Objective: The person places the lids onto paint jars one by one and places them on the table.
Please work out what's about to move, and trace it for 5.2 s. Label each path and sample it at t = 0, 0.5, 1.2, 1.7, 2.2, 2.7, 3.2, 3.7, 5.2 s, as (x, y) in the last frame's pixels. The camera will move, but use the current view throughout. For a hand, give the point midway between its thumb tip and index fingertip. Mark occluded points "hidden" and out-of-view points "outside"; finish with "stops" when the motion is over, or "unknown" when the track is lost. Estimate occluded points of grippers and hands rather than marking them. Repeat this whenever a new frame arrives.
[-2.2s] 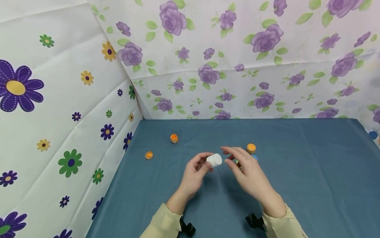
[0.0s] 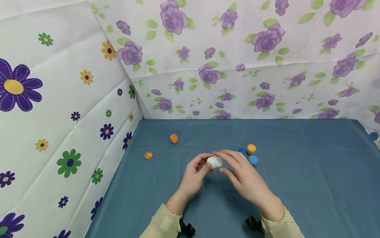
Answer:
white paint jar with lid: (214, 162) (216, 163) (216, 166) (216, 166) (217, 163) (223, 155) (230, 154) stops
orange paint jar: (174, 138) (174, 138) (174, 138) (174, 138) (174, 138) (174, 138) (174, 138) (172, 139) (160, 142)
left hand: (211, 159) (213, 162) (213, 167) (215, 165) (217, 163) (223, 154) (228, 153) (177, 137) (164, 141)
right hand: (214, 161) (216, 163) (215, 165) (213, 164) (255, 148) (263, 152) (262, 157) (256, 159) (203, 168)

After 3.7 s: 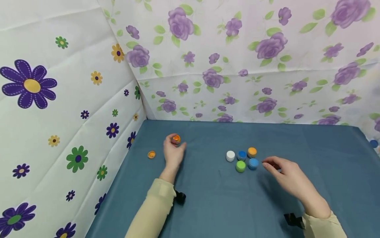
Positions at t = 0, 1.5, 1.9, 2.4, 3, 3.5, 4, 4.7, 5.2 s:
orange paint jar: (176, 139) (164, 142) (147, 150) (140, 150) (146, 148) (180, 145) (215, 153) (226, 155) (227, 159)
orange jar lid: (151, 155) (151, 155) (151, 155) (151, 155) (181, 158) (215, 161) (239, 155) (232, 154) (232, 160)
left hand: (180, 138) (167, 141) (152, 148) (143, 148) (149, 146) (182, 145) (214, 154) (223, 157) (225, 162)
right hand: (257, 161) (205, 169) (174, 158) (152, 155) (158, 160) (209, 161) (235, 152) (227, 153) (228, 161)

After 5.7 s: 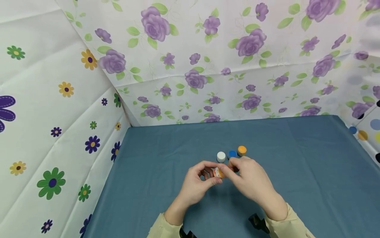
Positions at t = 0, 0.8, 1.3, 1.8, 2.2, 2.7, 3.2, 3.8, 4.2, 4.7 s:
orange paint jar: (217, 173) (218, 171) (217, 169) (214, 166) (215, 170) (213, 169) (213, 168) (213, 170) (213, 167) (211, 165)
orange jar lid: (222, 173) (224, 169) (224, 169) (220, 166) (222, 168) (219, 168) (220, 168) (219, 169) (217, 165) (212, 163)
left hand: (218, 171) (218, 170) (217, 167) (213, 164) (215, 168) (213, 167) (214, 166) (213, 167) (212, 164) (212, 163)
right hand: (222, 170) (220, 170) (221, 164) (218, 166) (218, 169) (217, 170) (214, 168) (213, 169) (231, 156) (251, 154)

